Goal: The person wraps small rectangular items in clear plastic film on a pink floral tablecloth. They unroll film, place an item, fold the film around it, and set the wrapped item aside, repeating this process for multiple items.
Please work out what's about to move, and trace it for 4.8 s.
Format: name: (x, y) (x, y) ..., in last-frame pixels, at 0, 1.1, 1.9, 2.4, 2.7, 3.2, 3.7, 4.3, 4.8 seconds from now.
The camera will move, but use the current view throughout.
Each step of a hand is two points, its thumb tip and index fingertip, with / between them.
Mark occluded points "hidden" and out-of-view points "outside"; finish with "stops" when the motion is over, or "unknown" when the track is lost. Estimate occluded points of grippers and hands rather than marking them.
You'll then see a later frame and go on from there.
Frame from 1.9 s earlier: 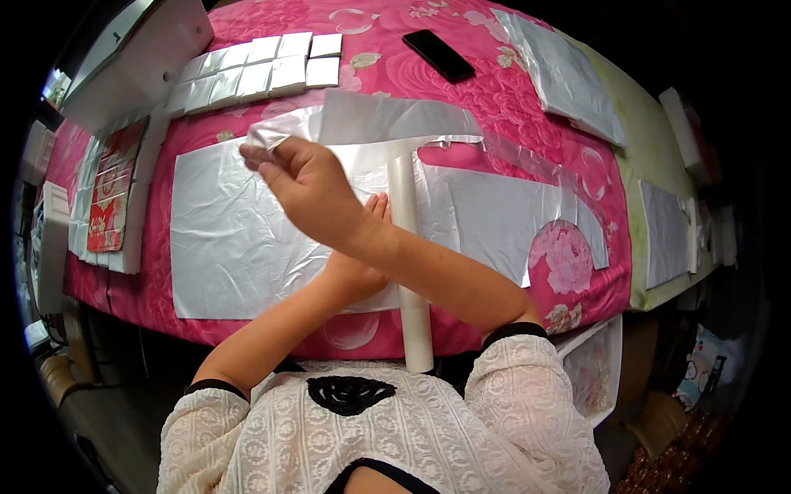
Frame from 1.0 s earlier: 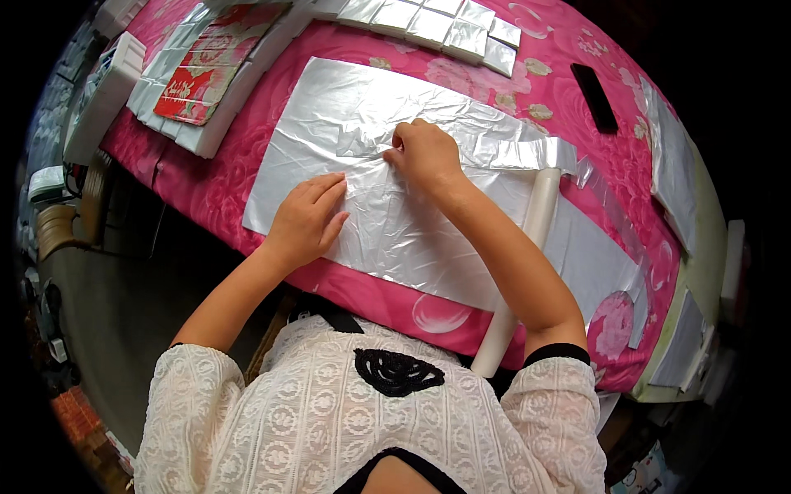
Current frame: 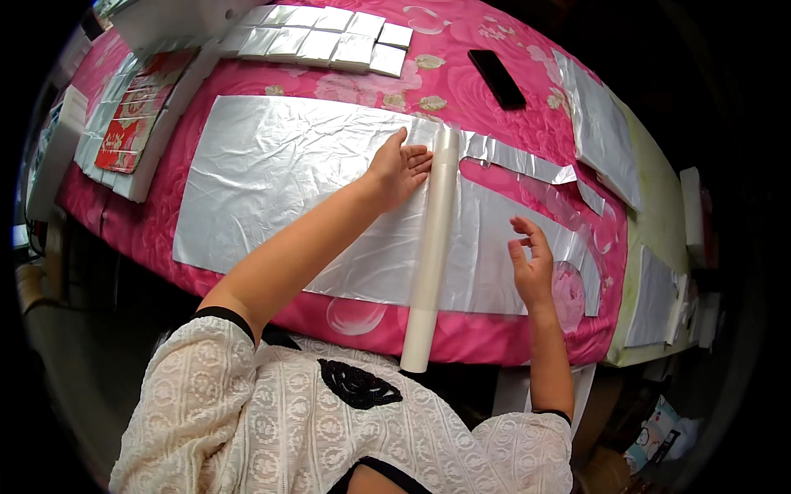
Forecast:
white plastic tube: (435, 241) (205, 198) (260, 230) (303, 263) (298, 270) (294, 276) (294, 276) (286, 294) (327, 329)
clear plastic film sheet: (340, 198) (217, 181) (275, 199) (327, 238) (319, 246) (315, 252) (314, 250) (349, 233) (385, 209)
left hand: (406, 130)/(430, 151) (219, 297)/(182, 257) (231, 318)/(276, 308) (255, 322)/(273, 326) (254, 335)/(271, 337) (251, 335)/(272, 340) (251, 337)/(272, 341) (240, 348)/(264, 345) (237, 350)/(252, 321)
right hand: (522, 242)/(529, 219) (189, 207)/(187, 180) (260, 170)/(277, 147) (394, 146)/(405, 137) (384, 167)/(382, 166) (376, 189)/(368, 187) (373, 185)/(375, 187) (424, 160)/(431, 151) (456, 132)/(464, 132)

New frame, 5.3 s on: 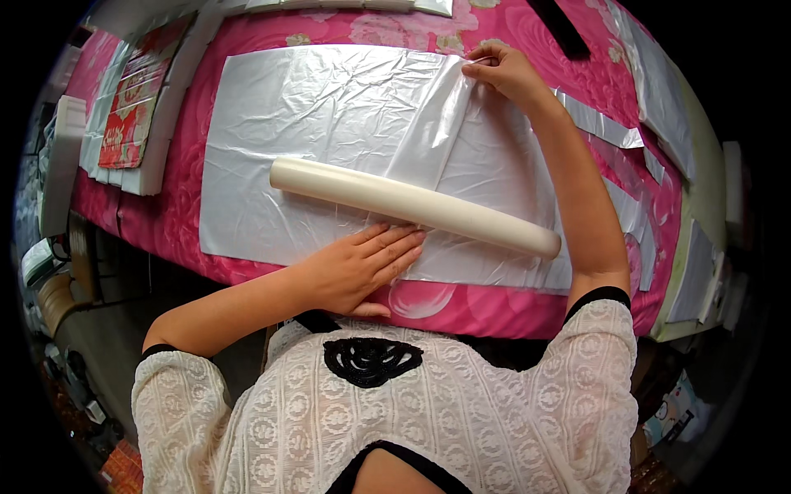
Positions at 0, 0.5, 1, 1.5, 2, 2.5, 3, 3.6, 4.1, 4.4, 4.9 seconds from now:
white plastic tube: (420, 206) (416, 213) (451, 66) (443, 89) stops
clear plastic film sheet: (424, 161) (415, 166) (410, 181) (407, 220) (406, 215) (421, 154) (421, 151) (405, 215) (402, 177) (415, 182) (411, 180)
left hand: (390, 315)/(416, 251) (411, 330)/(421, 266) (394, 309)/(410, 270) (386, 312)/(392, 264) (389, 217)/(398, 176) (416, 233)/(417, 170) (395, 195)/(400, 186) (380, 248)/(395, 207) (381, 175)/(362, 122) (430, 211)/(417, 146) (430, 226)/(414, 142)
right hand: (460, 65)/(469, 58) (434, 230)/(425, 192) (459, 91)/(454, 57) (424, 232)/(404, 208) (436, 203)/(426, 192) (435, 177)/(447, 148) (450, 174)/(429, 145) (427, 229)/(418, 215) (423, 185)/(430, 195) (424, 183)/(430, 197) (423, 199)/(439, 168)

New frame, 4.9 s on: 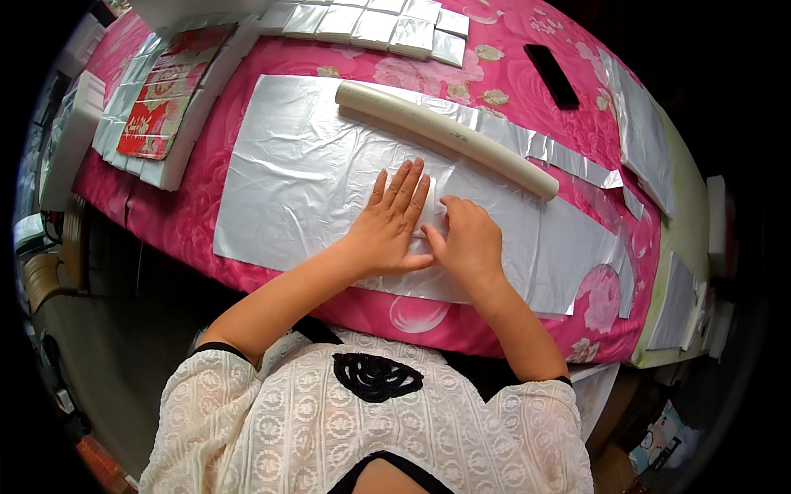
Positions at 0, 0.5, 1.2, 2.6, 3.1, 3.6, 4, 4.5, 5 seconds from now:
white plastic tube: (452, 133) (452, 133) (452, 133) (456, 230) (471, 233) (478, 234) (473, 238) (497, 245) (496, 246)
clear plastic film sheet: (418, 210) (325, 273) (443, 51) (451, 49) stops
clear plastic film sheet: hidden hidden hidden (504, 233) (517, 241) (464, 260) (381, 201) (402, 204) (372, 208)
left hand: (430, 253)/(423, 177) (303, 320)/(314, 323) (295, 281)/(295, 256) (463, 280)/(474, 222) (479, 276)/(496, 231) (430, 247)/(432, 243) (288, 183)/(288, 184) (318, 159)/(341, 139) (239, 229)/(262, 204)
right hand: (425, 228)/(441, 202) (298, 298)/(296, 247) (455, 53)/(452, 56) (535, 253)/(547, 226) (619, 264)/(624, 263) (437, 331)/(451, 303) (447, 345)/(470, 341) (468, 346)/(481, 344) (464, 351)/(479, 346)

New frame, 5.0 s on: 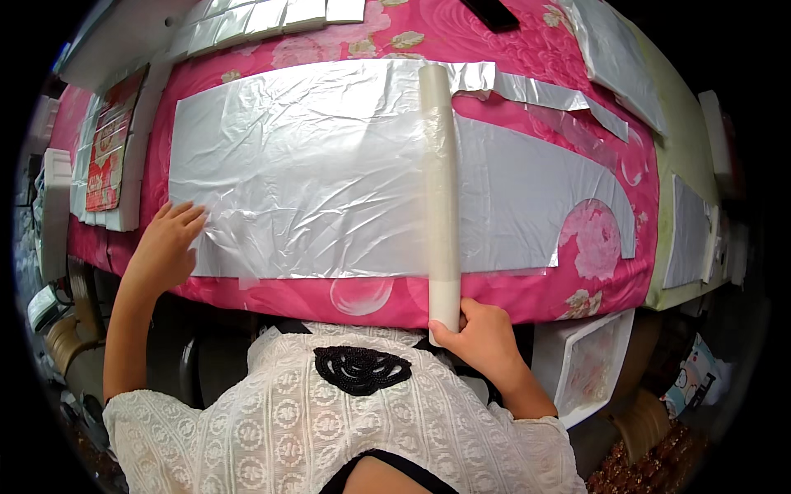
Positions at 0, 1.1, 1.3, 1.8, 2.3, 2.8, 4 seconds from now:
white plastic tube: (442, 200) (440, 200) (440, 200) (440, 200) (440, 200) (443, 205) (202, 207)
clear plastic film sheet: (315, 191) (351, 168) (354, 162) (366, 151) (317, 156) (308, 180) (206, 192)
left hand: (186, 250)/(201, 221) (414, 204)/(416, 152) (412, 204)/(415, 153) (414, 206)/(417, 153) (415, 201)/(419, 148) (431, 207)/(427, 149) (236, 308)/(197, 277)
right hand: (432, 325)/(454, 315) (441, 140)/(441, 166) (471, 71)/(453, 75) (660, 119)/(654, 103) (181, 193)/(177, 174) (420, 212)/(409, 174) (169, 183)/(165, 145)

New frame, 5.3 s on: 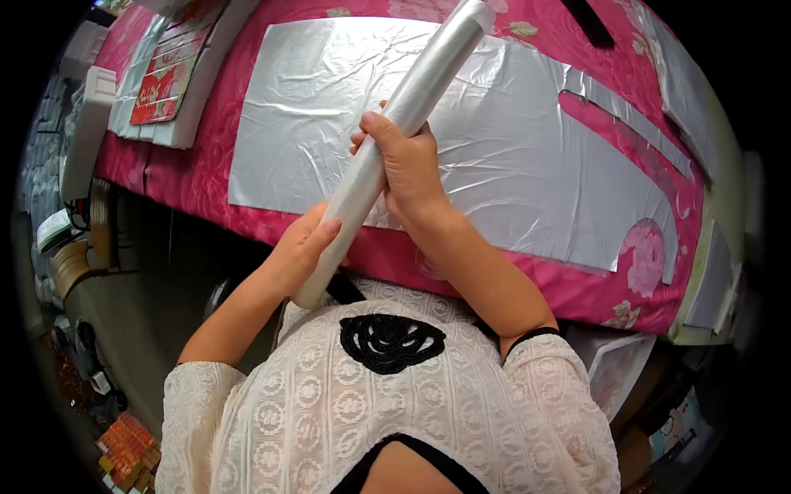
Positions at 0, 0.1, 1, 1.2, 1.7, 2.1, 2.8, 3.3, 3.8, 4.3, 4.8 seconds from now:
white plastic tube: (386, 148) (382, 149) (359, 234) (356, 270) (451, 173) (448, 185) (463, 61) stops
clear plastic film sheet: (402, 117) (403, 115) (487, 126) (496, 134) (456, 131) (450, 138) (434, 175) (435, 200) (451, 119) (454, 121) (441, 206)
left hand: (340, 222)/(359, 215) (338, 224)/(352, 223) (283, 305)/(308, 307) (275, 315)/(290, 305) (410, 279)/(444, 215) (424, 303)/(449, 235) (391, 284)/(417, 259) (405, 248)/(431, 192) (425, 166)/(426, 112) (432, 186)/(444, 153) (411, 259)/(434, 214)
right hand: (372, 109)/(385, 102) (371, 107)/(388, 101) (562, 70)/(559, 77) (575, 70)/(571, 75) (483, 61)/(485, 65) (472, 190)/(466, 147) (479, 134)/(456, 99) (449, 207)/(436, 182) (467, 159)/(465, 163) (470, 160)/(457, 129) (458, 232)/(445, 216)

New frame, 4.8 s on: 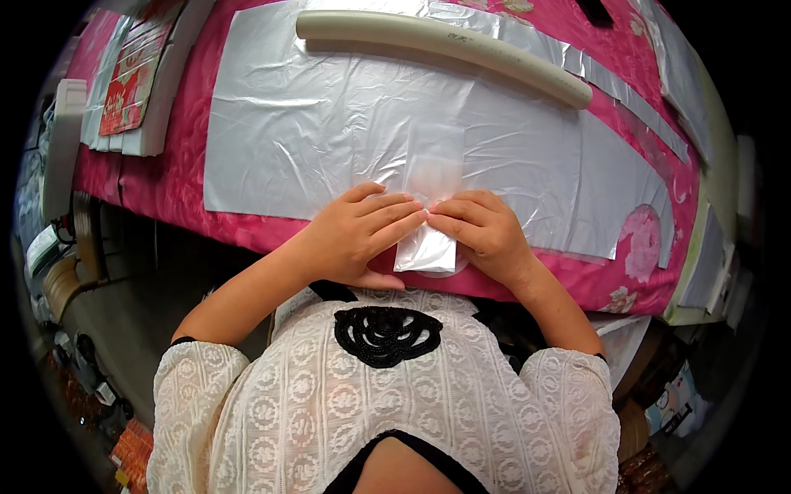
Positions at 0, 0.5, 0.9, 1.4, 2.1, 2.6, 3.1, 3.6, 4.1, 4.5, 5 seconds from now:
white plastic tube: (450, 42) (450, 42) (450, 42) (450, 42) (450, 42) (450, 42) (475, 126) (542, 171) (559, 178) (551, 171) (551, 171)
clear plastic film sheet: (430, 204) (431, 158) (440, 162) (397, 160) outside outside outside outside outside outside hidden
clear plastic film sheet: hidden hidden hidden hidden hidden hidden (526, 143) (531, 168) (582, 183) (550, 184) (510, 224)
left hand: (401, 258)/(423, 211) (413, 168)/(396, 114) (456, 208)/(439, 121) (330, 275)/(339, 268) (315, 238)/(308, 198) (324, 233)/(323, 190) (466, 219)/(478, 145) (521, 267)/(541, 203) (530, 263)/(553, 202) (506, 198)/(503, 187) (516, 216)/(502, 211)
right hand: (449, 227)/(435, 212) (451, 167)/(459, 189) (449, 182)/(465, 184) (350, 196)/(356, 137) (465, 6)/(460, 8) outside (509, 232)/(515, 190) (658, 212)/(660, 206) (621, 202)/(627, 203) (475, 269)/(480, 227) (510, 238)/(525, 215)

